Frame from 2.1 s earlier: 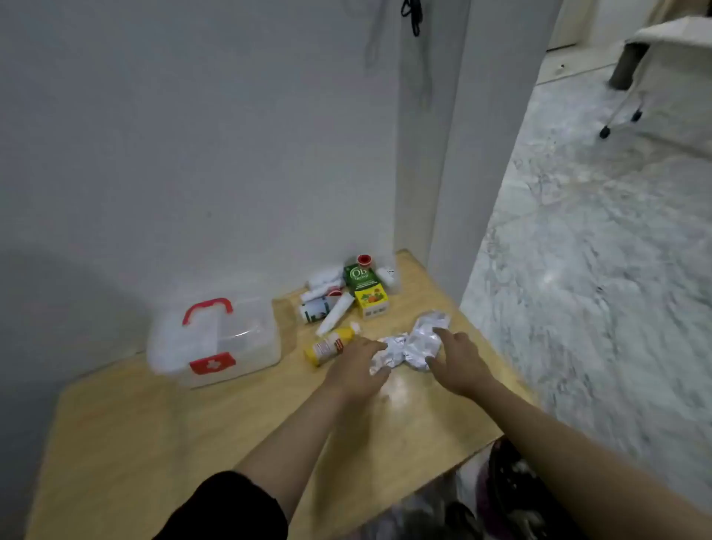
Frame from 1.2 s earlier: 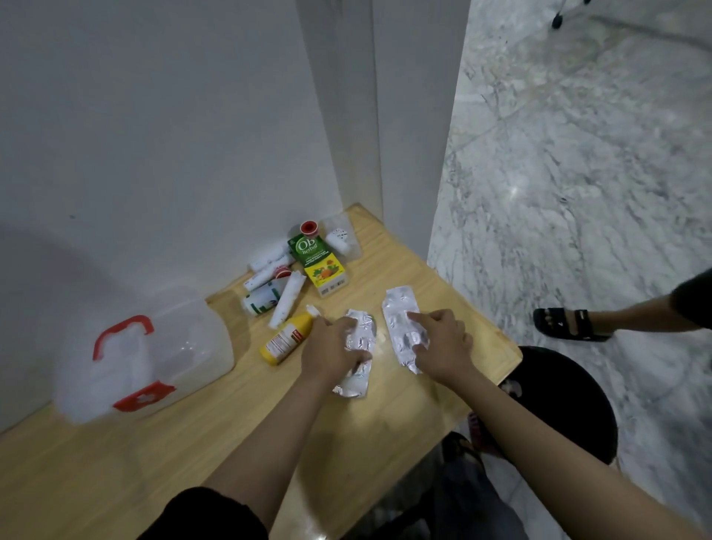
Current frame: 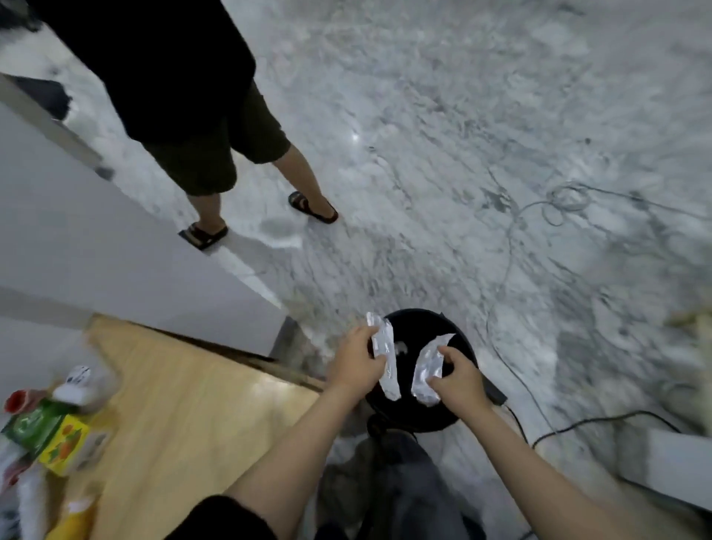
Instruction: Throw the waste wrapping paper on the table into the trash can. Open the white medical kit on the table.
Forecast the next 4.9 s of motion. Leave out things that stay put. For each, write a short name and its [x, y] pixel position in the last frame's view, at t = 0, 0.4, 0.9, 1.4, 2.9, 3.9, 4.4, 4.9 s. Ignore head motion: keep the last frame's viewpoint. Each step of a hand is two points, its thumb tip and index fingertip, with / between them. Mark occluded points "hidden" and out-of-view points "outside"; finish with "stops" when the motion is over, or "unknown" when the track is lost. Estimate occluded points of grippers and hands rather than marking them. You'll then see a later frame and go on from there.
crumpled silver wrapper: [384, 354] [433, 346] hidden hidden hidden hidden hidden hidden
left hand: [386, 354]/[377, 327] [407, 366]/[386, 343] [361, 327]/[336, 297] outside outside outside outside outside
right hand: [429, 376]/[438, 348] [451, 373]/[466, 355] [380, 327]/[391, 303] [41, 521]/[32, 479] outside outside outside outside

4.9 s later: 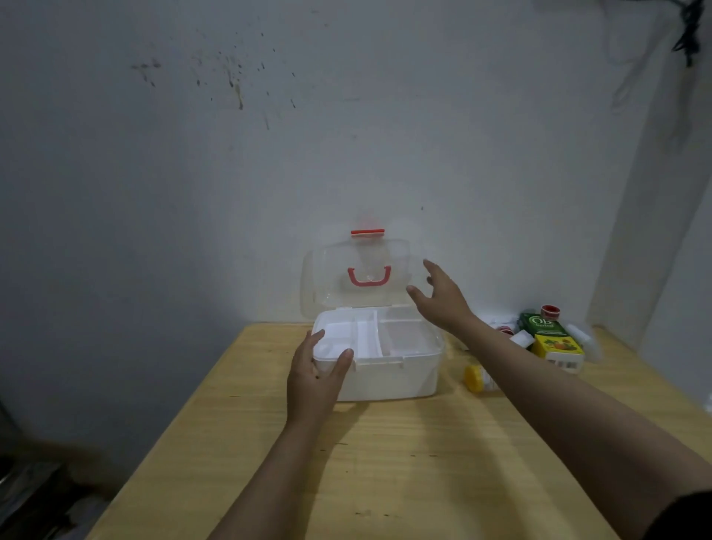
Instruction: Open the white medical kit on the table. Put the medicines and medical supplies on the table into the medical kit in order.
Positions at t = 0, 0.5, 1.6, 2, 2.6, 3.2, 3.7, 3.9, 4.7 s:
green and yellow medicine box: [552, 341] [552, 341] [551, 320] [522, 327] [409, 325] [394, 338] [385, 339] stops
white roll in clear plastic bag: [582, 340] [582, 340] [582, 340] [582, 340] [582, 340] [582, 340] [582, 340] [582, 340] [571, 329]
right hand: [405, 286]/[424, 260] [480, 337]/[487, 316] [561, 341]/[572, 325] [540, 331]/[545, 319] [431, 314]/[425, 303] [408, 333]/[403, 330] [397, 348]/[390, 339] [392, 350]/[387, 341] [562, 336]/[572, 325]

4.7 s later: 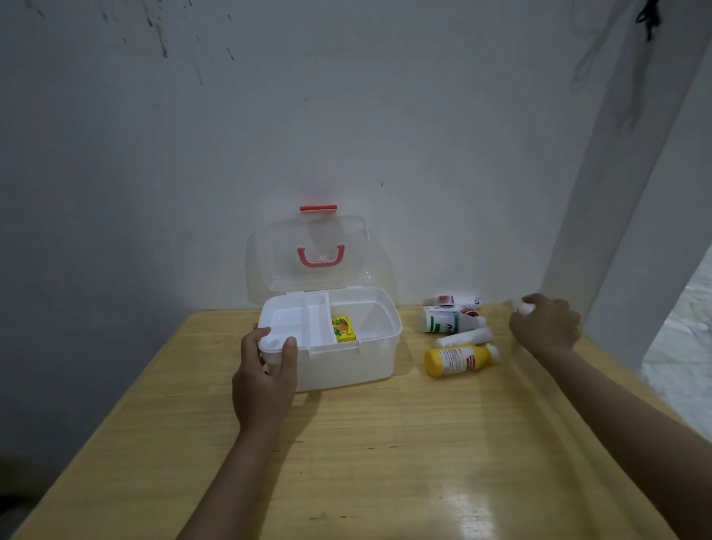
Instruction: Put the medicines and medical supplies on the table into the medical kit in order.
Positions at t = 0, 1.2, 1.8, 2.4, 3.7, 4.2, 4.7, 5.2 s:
white roll in clear plastic bag: [525, 308] [527, 322] [479, 293] [348, 310] hidden hidden hidden hidden
yellow bottle with white cap: [461, 360] [461, 360] [461, 360] [461, 360] [461, 360] [465, 363] [464, 350] [372, 322]
right hand: [518, 316]/[527, 304] [517, 335]/[528, 332] [487, 299]/[496, 285] [358, 311]/[360, 291] [361, 305]/[360, 293] [487, 361]/[479, 342] [491, 346]/[489, 332] [379, 305]/[376, 290]

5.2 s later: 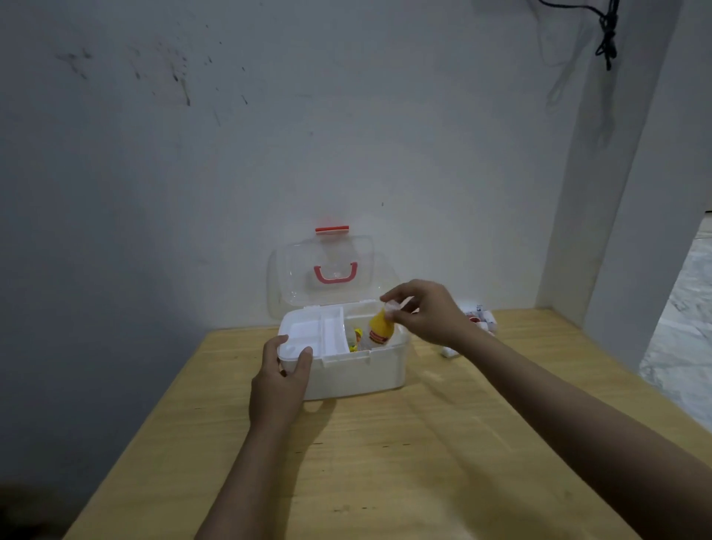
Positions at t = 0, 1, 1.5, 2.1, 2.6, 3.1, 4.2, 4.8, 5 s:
yellow bottle with white cap: [382, 326] [362, 342] stops
white bottle with green label: [456, 326] [455, 326] [450, 326] [430, 286] [392, 331] stops
pair of long white gauze rolls: [452, 351] [452, 351] [452, 351] [452, 351] [452, 351] [452, 351] [435, 318] stops
right hand: [387, 312]/[383, 299] [480, 325]/[481, 314] [469, 327]/[474, 320] [458, 273]/[459, 260] [394, 312]/[391, 299] [400, 321]/[397, 316] [444, 331]/[440, 321] [447, 336]/[445, 313] [444, 334]/[445, 319]

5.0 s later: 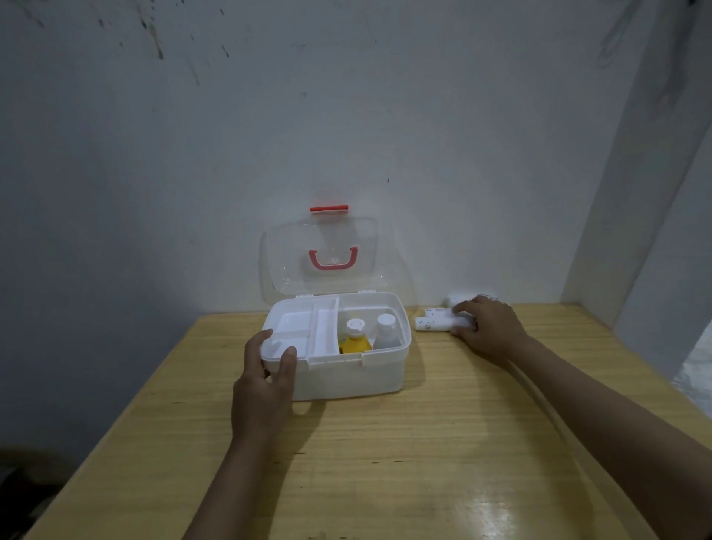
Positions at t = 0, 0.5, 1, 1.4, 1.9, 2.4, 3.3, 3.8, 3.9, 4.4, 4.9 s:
pair of long white gauze rolls: [443, 320] [436, 318] [442, 315] [442, 274] [391, 300] stops
pair of red medical tape rolls: [477, 324] [477, 324] [477, 324] [477, 324] [477, 324] [477, 324] [477, 324] [477, 324] [477, 324] [471, 312] [422, 277]
right hand: [452, 330]/[454, 313] [447, 331]/[445, 317] [448, 330]/[446, 317] [448, 279]/[448, 264] [405, 305]/[386, 281] [386, 319]/[378, 295] [389, 311]/[392, 291] [493, 304]/[494, 297] [496, 318]/[498, 308] [465, 314]/[473, 322] [419, 286]/[425, 272]

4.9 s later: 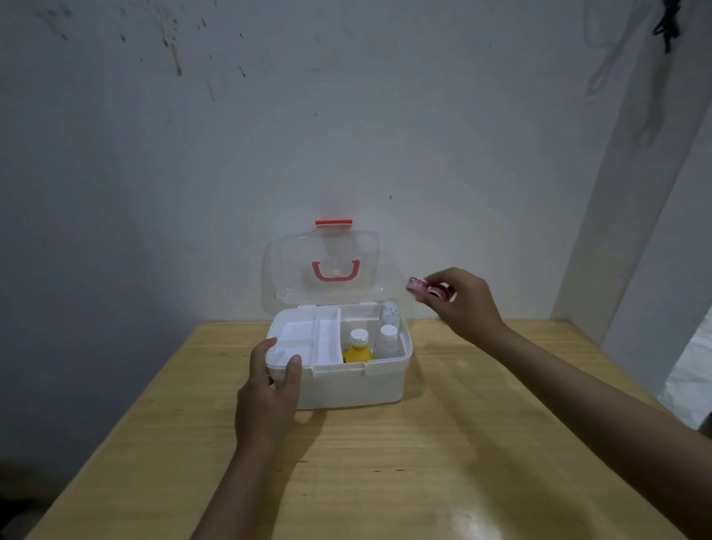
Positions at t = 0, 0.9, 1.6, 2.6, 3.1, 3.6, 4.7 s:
pair of red medical tape rolls: [427, 289] [298, 327] stops
small white gauze roll: [498, 327] [498, 327] [498, 327] [497, 327] [368, 285] [286, 349] [290, 354]
right hand: [420, 299]/[425, 286] [290, 333]/[295, 317] [302, 332]/[303, 326] [498, 330]/[502, 326] [371, 286]/[379, 288] [295, 344]/[298, 338] [476, 319]/[474, 315]

